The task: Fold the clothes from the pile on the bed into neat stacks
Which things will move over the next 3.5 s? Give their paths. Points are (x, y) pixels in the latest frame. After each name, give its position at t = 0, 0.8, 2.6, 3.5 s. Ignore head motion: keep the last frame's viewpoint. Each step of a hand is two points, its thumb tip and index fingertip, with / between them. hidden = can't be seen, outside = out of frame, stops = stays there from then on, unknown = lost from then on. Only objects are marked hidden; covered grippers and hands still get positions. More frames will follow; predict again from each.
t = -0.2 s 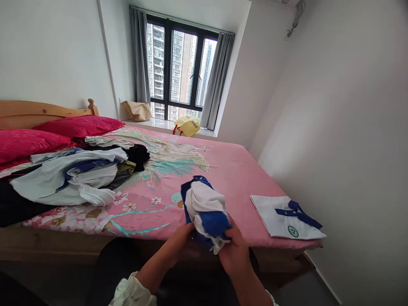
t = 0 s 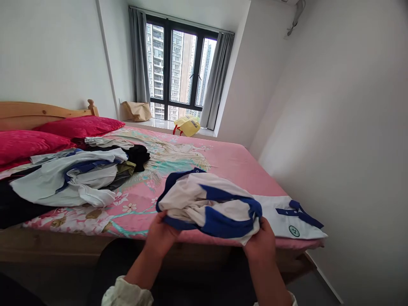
white and blue polo shirt: (209, 206) (194, 228) (179, 225) (169, 236)
left hand: (179, 212)/(185, 207) (158, 234)/(160, 235) (169, 258)/(169, 252) (143, 252)/(143, 245)

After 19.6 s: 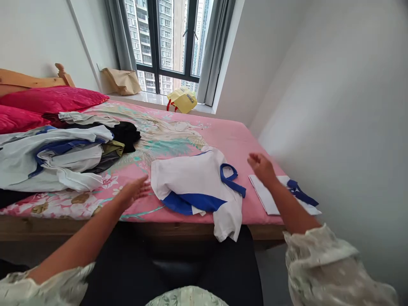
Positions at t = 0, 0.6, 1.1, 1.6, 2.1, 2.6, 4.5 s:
white and blue polo shirt: (196, 184) (198, 184) (199, 175) (197, 188) (195, 185) (193, 193) (194, 194)
left hand: (151, 175)/(151, 179) (179, 204)/(174, 211) (150, 175)/(148, 184) (158, 204)/(157, 197) (156, 214)/(158, 205) (156, 226)/(159, 223) (154, 229)/(157, 224)
right hand: (248, 158)/(250, 155) (221, 232)/(220, 232) (262, 193)/(259, 197) (248, 214)/(250, 204) (245, 218)/(242, 210) (241, 227)/(239, 224) (246, 233)/(243, 226)

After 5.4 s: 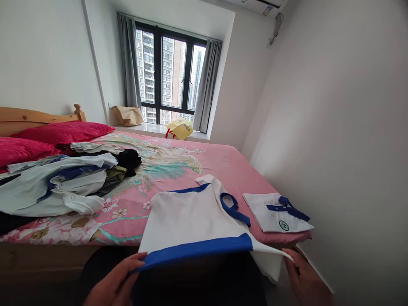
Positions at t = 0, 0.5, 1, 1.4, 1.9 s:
white and blue polo shirt: (198, 225) (202, 238) (190, 148) (184, 199) (189, 199)
right hand: (289, 261)/(285, 252) (286, 225)/(278, 224) (263, 109)/(259, 107) (251, 219)/(251, 220) (239, 227)/(242, 214)

